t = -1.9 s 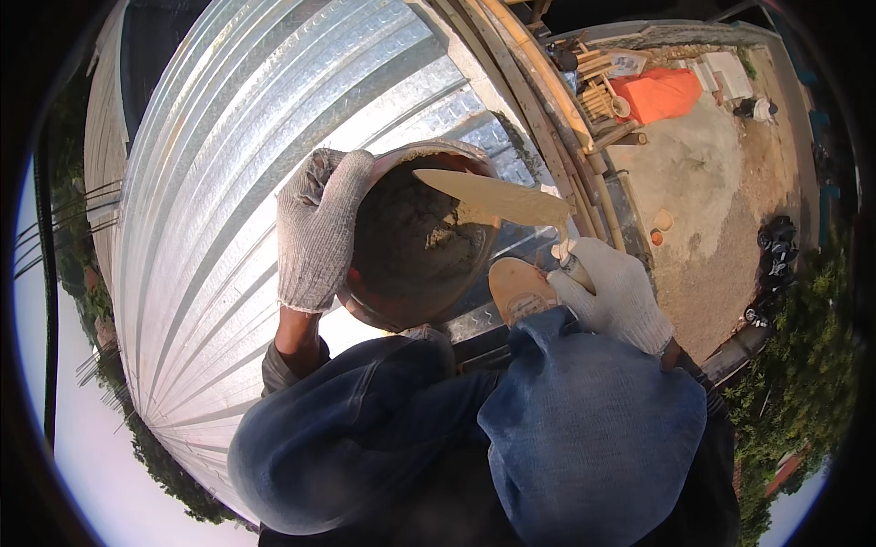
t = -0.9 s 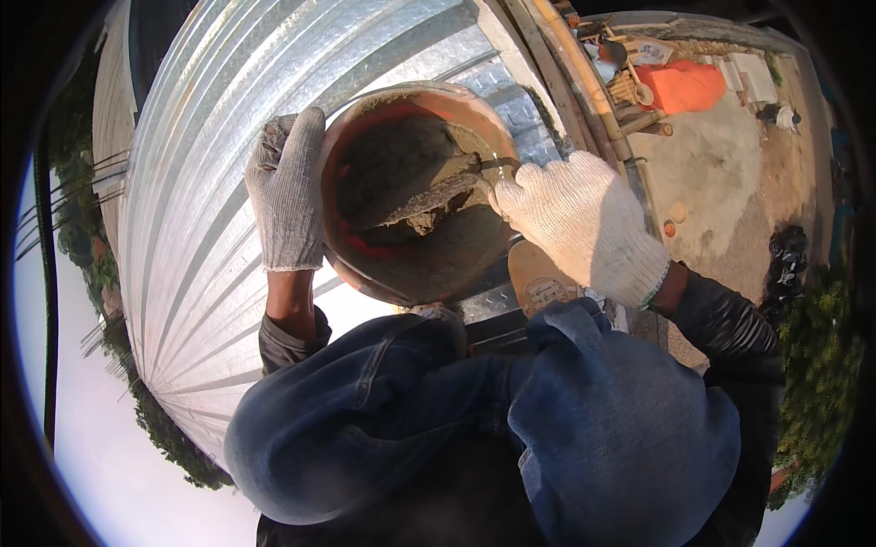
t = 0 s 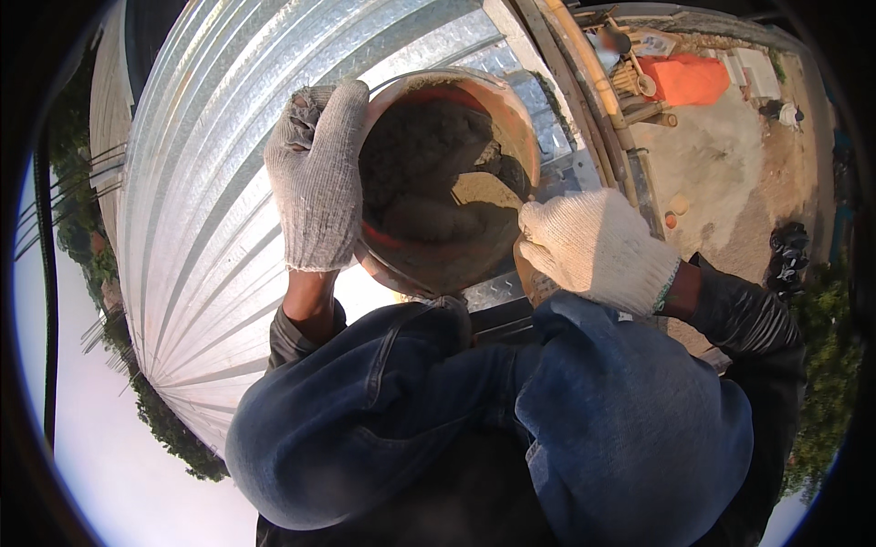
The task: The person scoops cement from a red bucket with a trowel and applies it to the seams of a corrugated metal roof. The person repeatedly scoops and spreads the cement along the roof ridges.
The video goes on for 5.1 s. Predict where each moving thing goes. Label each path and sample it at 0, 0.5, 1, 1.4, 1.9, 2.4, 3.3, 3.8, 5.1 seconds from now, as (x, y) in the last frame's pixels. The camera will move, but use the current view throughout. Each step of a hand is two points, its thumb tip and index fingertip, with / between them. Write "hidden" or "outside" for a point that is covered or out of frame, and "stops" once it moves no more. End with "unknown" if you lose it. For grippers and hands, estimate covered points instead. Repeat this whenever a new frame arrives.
red cement bucket: (446, 183) (448, 182) (449, 183) (449, 184) (433, 181) (398, 185) (410, 195) (407, 194) (436, 189)
pointed trowel with wooden handle: (495, 197) (487, 191) (504, 205) (499, 202) (493, 231) (569, 72) outside outside (528, 175)
left hand: (353, 93)/(359, 105) (349, 92)/(354, 101) (358, 97)/(365, 104) (353, 94)/(358, 102) (316, 101)/(327, 110) (283, 121)/(286, 147) (294, 150)/(294, 171) (291, 148)/(295, 167) (339, 109)/(346, 120)
right hand: (530, 250)/(545, 231) (536, 260)/(543, 236) (556, 268)/(551, 235) (542, 258)/(547, 231) (546, 287)/(553, 255) (601, 145)/(590, 126) (481, 0)/(497, 1) (501, 26)/(512, 17) (601, 232)/(612, 208)

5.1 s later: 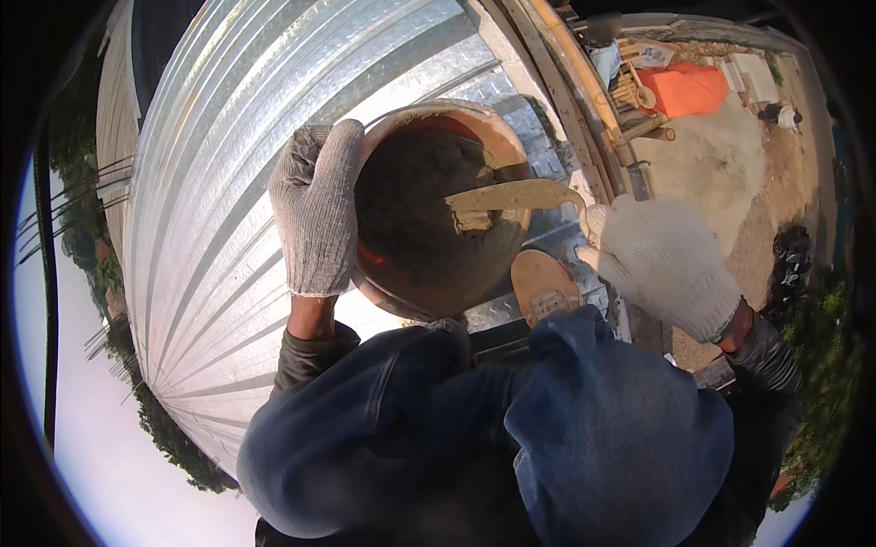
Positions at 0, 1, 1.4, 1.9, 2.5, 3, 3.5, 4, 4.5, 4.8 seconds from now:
red cement bucket: (441, 211) (400, 209) (404, 208) (407, 213) (403, 211) (403, 213) (405, 212) (404, 211) stops
pointed trowel with wooden handle: (534, 196) (520, 166) (557, 6) outside outside outside outside outside outside outside
left hand: (346, 129)/(354, 139) (277, 165)/(293, 177) (283, 173)/(297, 187) (280, 183)/(292, 202) (279, 182)/(293, 202) (280, 184)/(293, 199) (279, 185)/(293, 201) stops
right hand: (604, 255)/(616, 231) (584, 243)/(583, 211) (575, 33)/(580, 49) (497, 19)/(520, 28) (483, 37)/(501, 34) (486, 47)/(502, 39) (486, 53)/(499, 50) (488, 30)/(503, 32) stops

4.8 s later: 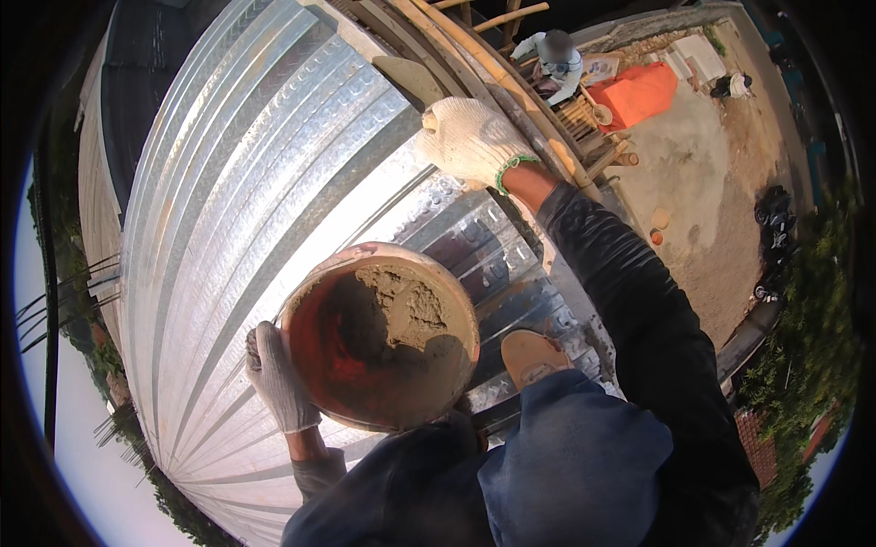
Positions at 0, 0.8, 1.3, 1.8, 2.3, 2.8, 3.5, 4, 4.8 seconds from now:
red cement bucket: (379, 336) (374, 334) (380, 332) (378, 333) (378, 329) (381, 329) (376, 330) (386, 330) (415, 338)
pointed trowel with wooden handle: (416, 85) (444, 130) (419, 108) (470, 177) (458, 178) (460, 157) (470, 113) (478, 154) (524, 298)
left hand: (263, 327)/(278, 347) (258, 312)/(271, 332) (265, 302)/(275, 320) (262, 301)/(274, 319) (263, 301)/(277, 320) (264, 301)/(278, 321) (261, 299)/(273, 319) (270, 298)/(281, 310) (332, 282)/(333, 297)
right hand: (425, 135)/(437, 134) (454, 171)/(467, 164) (450, 169)/(457, 166) (467, 215)/(469, 240) (449, 209)/(454, 234) (450, 205)/(462, 215) (496, 172)/(498, 166) (510, 227)/(516, 207) (576, 352)/(592, 335)

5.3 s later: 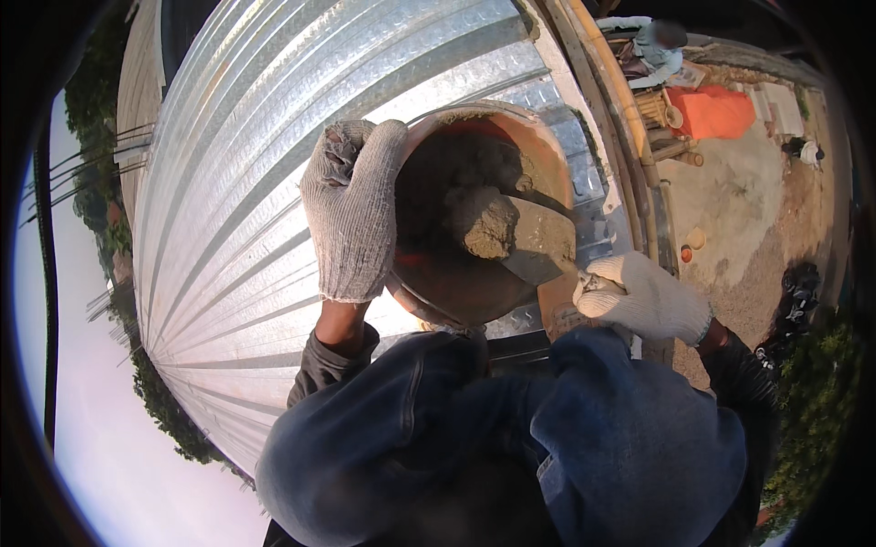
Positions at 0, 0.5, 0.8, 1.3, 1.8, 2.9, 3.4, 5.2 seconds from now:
red cement bucket: (479, 215) (445, 213) (447, 216) (444, 219) (443, 216) (446, 213) (446, 215) (443, 220)
pointed trowel with wooden handle: (539, 248) (600, 124) (575, 16) (516, 6) (553, 39) (553, 31) (547, 1) (526, 14)
left hand: (393, 130)/(392, 146) (326, 156)/(336, 166) (330, 163)/(339, 170) (324, 173)/(334, 182) (326, 165)/(332, 179) (331, 153)/(338, 169) (330, 164)/(336, 174) (328, 168)/(334, 180)
right hand: (587, 308)/(593, 297) (636, 193)/(646, 213) (585, 49)/(594, 68) (519, 70)/(526, 64) (557, 97)/(570, 92) (564, 98)/(576, 90) (595, 33)/(591, 28) (519, 75)/(530, 68)

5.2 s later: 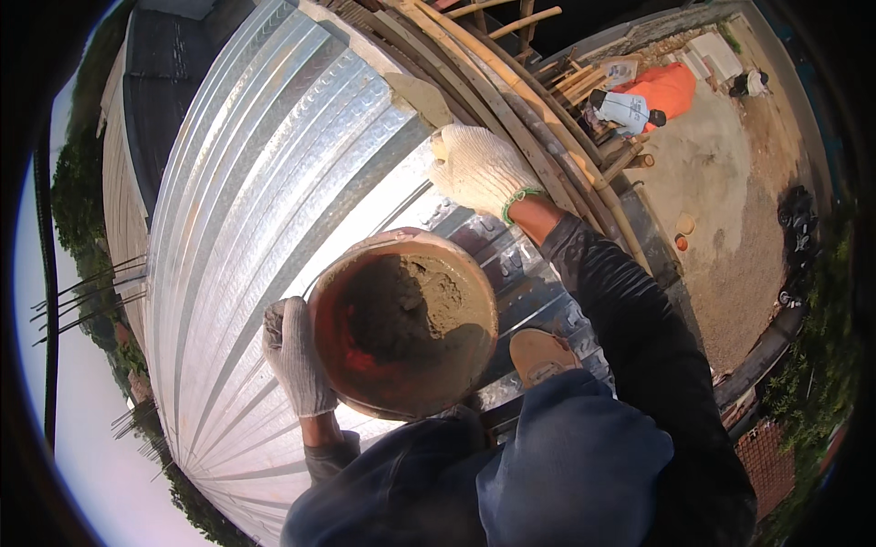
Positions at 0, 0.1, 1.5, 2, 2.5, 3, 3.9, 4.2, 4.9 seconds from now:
red cement bucket: (402, 324) (402, 323) (399, 318) (404, 317) (414, 317) (428, 312) (427, 315) (420, 315) (428, 316)
pointed trowel with wooden handle: (424, 103) (424, 100) (493, 122) (434, 105) (479, 152) (415, 96) (517, 145) (520, 135) (580, 223)
left hand: (297, 304)/(305, 314) (297, 303)/(305, 313) (298, 300)/(306, 309) (297, 299)/(304, 309) (295, 283)/(300, 296) (305, 275)/(309, 283) (305, 279)/(310, 289) (298, 281)/(305, 289) (316, 277)/(309, 286)
right hand: (435, 167)/(445, 153) (435, 164)/(449, 149) (508, 178)/(516, 166) (455, 163)/(460, 151) (511, 212)/(515, 196) (417, 150)/(421, 148) (532, 207)/(540, 194) (542, 202)/(545, 185) (577, 300)/(579, 283)

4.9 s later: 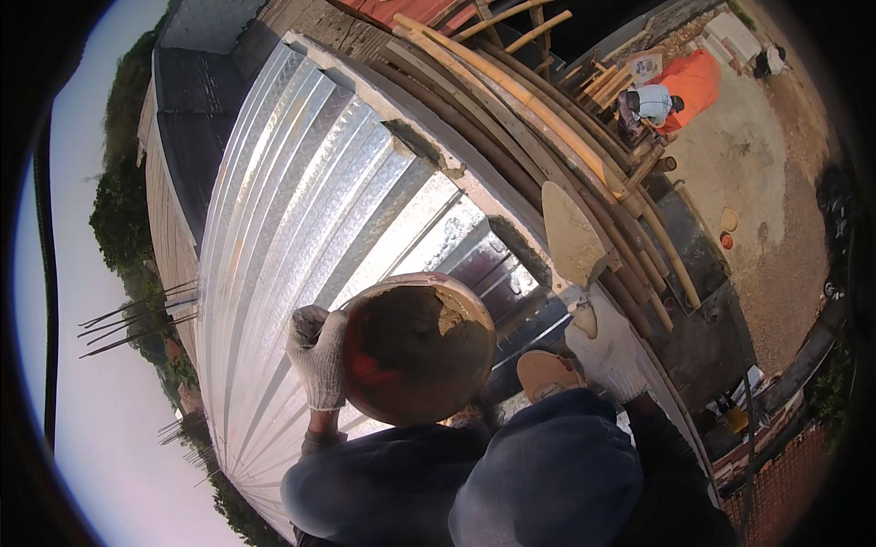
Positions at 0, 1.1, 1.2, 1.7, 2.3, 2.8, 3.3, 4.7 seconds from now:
red cement bucket: (418, 350) (407, 376) (392, 376) (389, 375) (307, 349) (275, 303) (267, 310) (267, 310)
pointed trowel with wooden handle: (575, 252) (582, 272) (578, 265) (574, 269) (523, 263) (487, 263) (271, 275) (250, 242)
left hand: (335, 316)/(329, 324) (388, 337)/(361, 331) (381, 334)/(360, 329) (371, 337)/(357, 337) (277, 319)/(271, 322) (274, 321)/(281, 320) (264, 351)/(285, 339) (309, 364)/(317, 369)
right hand: (573, 329)/(578, 311) (570, 344)/(580, 328) (571, 343)/(581, 326) (564, 339)/(572, 324) (536, 340)/(542, 327) (514, 333)/(526, 320) (322, 309)/(323, 297) (277, 263)/(280, 252)

